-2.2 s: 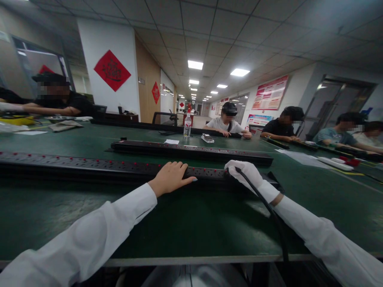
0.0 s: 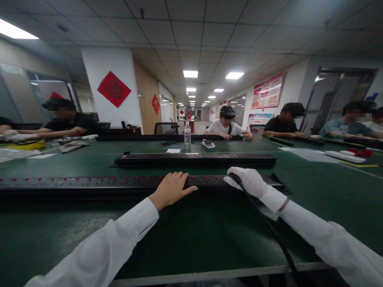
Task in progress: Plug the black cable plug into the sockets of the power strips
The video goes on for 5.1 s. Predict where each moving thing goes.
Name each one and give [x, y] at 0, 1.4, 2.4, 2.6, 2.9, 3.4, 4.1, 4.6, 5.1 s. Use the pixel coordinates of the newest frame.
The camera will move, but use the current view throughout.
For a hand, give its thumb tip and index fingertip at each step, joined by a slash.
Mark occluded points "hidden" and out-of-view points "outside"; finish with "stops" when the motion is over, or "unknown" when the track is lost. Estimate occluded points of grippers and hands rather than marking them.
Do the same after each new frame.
black cable with plug: [236, 179] [236, 179] [235, 179] [237, 179] [237, 179] [239, 179] [249, 177] [263, 158] [254, 133]
left hand: [196, 187]/[189, 177] [194, 184]/[190, 175] [194, 185]/[190, 175] [194, 184]/[190, 175] [194, 185]/[190, 175] [192, 190]/[184, 175] [204, 190]/[194, 177] [197, 187]/[192, 175] [197, 187]/[192, 175]
right hand: [228, 177]/[231, 176] [228, 176]/[235, 177] [229, 176]/[234, 176] [229, 176]/[232, 177] [229, 176]/[231, 177] [230, 174]/[233, 176] [242, 173]/[242, 176] [251, 154]/[248, 157] [244, 127]/[248, 132]

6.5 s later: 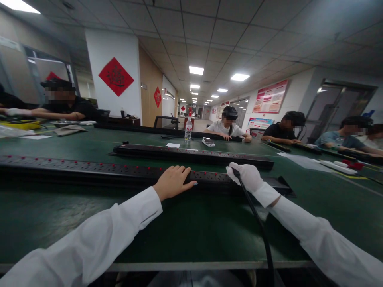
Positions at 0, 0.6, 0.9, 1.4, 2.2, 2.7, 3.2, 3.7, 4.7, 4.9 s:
black cable with plug: [236, 173] [246, 146] [238, 175] [242, 162] [234, 174] [236, 168] [238, 176] [237, 174] [235, 174] [240, 162]
right hand: [228, 170]/[231, 171] [236, 141]/[244, 144] [231, 167]/[233, 170] [233, 157]/[240, 159] [228, 170]/[230, 170] [228, 162]/[235, 163] [229, 169]/[233, 172] [229, 170]/[232, 172] [228, 169]/[232, 171] [231, 157]/[235, 159]

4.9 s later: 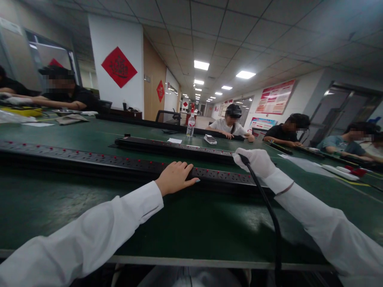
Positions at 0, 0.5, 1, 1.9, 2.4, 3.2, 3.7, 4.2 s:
black cable with plug: [244, 160] [239, 175] stops
right hand: [236, 155]/[240, 158] [231, 171]/[233, 173] stops

